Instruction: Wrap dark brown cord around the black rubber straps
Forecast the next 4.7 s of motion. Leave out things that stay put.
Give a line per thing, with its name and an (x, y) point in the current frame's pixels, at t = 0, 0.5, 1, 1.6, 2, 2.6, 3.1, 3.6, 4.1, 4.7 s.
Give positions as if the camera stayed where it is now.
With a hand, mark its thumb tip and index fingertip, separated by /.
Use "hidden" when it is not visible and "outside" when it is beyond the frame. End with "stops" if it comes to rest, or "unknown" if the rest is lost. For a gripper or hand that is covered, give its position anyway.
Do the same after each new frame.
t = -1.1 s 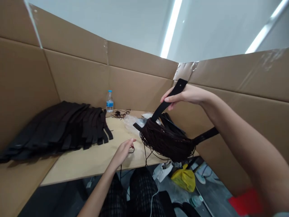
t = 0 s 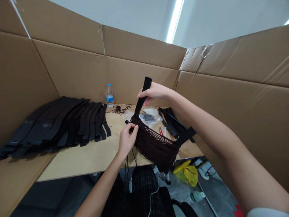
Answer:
dark brown cord bundle wound on black rubber straps: (154, 145) (154, 134) (135, 122) (135, 120) (135, 118) stops
left hand: (137, 126)/(137, 129) (132, 110)/(127, 116) (116, 108)/(113, 114) (116, 105)/(112, 112) (119, 106)/(114, 107) (122, 111)/(124, 113) (118, 110)/(124, 108) (111, 107)/(119, 108) (110, 110)/(120, 111) (111, 111)/(119, 113)
right hand: (138, 98)/(138, 99) (118, 96)/(116, 100) (103, 98)/(102, 98) (147, 99)/(152, 95) (145, 97)/(148, 104) stops

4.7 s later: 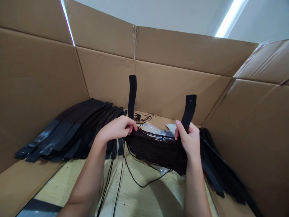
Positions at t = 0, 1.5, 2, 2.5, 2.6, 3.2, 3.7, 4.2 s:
dark brown cord bundle wound on black rubber straps: (156, 151) (172, 159) (207, 177) (190, 186) (184, 184) (174, 175) (173, 174) (174, 179)
left hand: (125, 132)/(136, 134) (88, 80)/(89, 75) (66, 59)/(68, 50) (99, 84)/(103, 88) (109, 89)/(113, 93) (129, 156)/(135, 148) (137, 145)/(135, 148) (123, 146)/(122, 142)
right hand: (176, 121)/(178, 133) (193, 122)/(195, 129) (248, 114)/(248, 128) (225, 126)/(230, 137) (216, 129)/(220, 139) (212, 138)/(214, 145) (210, 140)/(212, 146) (211, 140)/(214, 148)

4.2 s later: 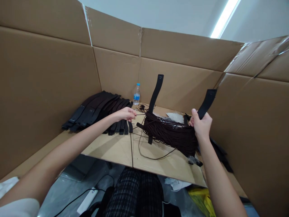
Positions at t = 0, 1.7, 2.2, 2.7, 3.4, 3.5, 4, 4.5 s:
dark brown cord bundle wound on black rubber straps: (170, 133) (182, 136) (182, 137) (179, 132) (171, 125) (170, 123) (166, 123) (164, 124)
right hand: (192, 109)/(195, 115) (203, 111)/(208, 117) (204, 110)/(208, 118) (206, 106)/(209, 114) (200, 102)/(203, 111) (199, 102)/(201, 112) (191, 104)/(194, 113) (189, 106)/(191, 114)

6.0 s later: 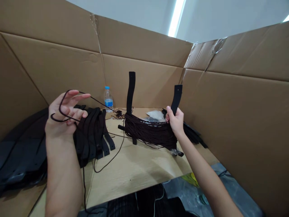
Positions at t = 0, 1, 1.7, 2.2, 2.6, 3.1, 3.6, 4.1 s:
left hand: (70, 109)/(79, 93) (76, 109)/(77, 98) (108, 112)/(105, 112) (120, 119)/(120, 120) (116, 114)/(115, 114) (118, 114)/(116, 115) (127, 105)/(126, 108) (122, 100)/(121, 101)
right hand: (167, 107)/(170, 114) (166, 108)/(169, 116) (165, 109)/(168, 117) (165, 110)/(169, 118) stops

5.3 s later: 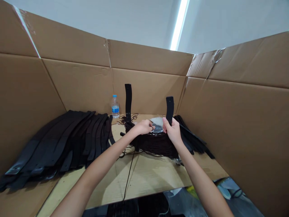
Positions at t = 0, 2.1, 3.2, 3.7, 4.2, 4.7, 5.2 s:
left hand: (153, 129)/(153, 131) (93, 92)/(93, 92) (77, 25)/(65, 32) unknown
right hand: (163, 118)/(166, 125) (163, 118)/(167, 125) (161, 119)/(166, 127) (162, 119)/(166, 127) (162, 121)/(166, 128) (163, 127)/(163, 128) (164, 153)/(169, 136)

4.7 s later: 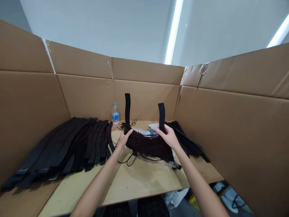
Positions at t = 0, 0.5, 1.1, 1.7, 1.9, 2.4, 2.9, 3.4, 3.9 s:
dark brown cord bundle wound on black rubber straps: (149, 146) (146, 143) stops
left hand: (133, 128)/(131, 131) (132, 129)/(129, 131) (125, 124)/(117, 122) (149, 159)/(152, 132) (148, 152)/(152, 134) (145, 147)/(152, 135) (142, 145)/(151, 135) (142, 146)/(153, 139) (143, 147)/(153, 139)
right hand: (156, 129)/(157, 130) (159, 155)/(163, 139) (158, 154)/(160, 142) (158, 153)/(161, 141) (158, 153)/(160, 142) (158, 154)/(160, 142) (166, 155)/(163, 141) (168, 154)/(164, 142) (163, 156)/(164, 143)

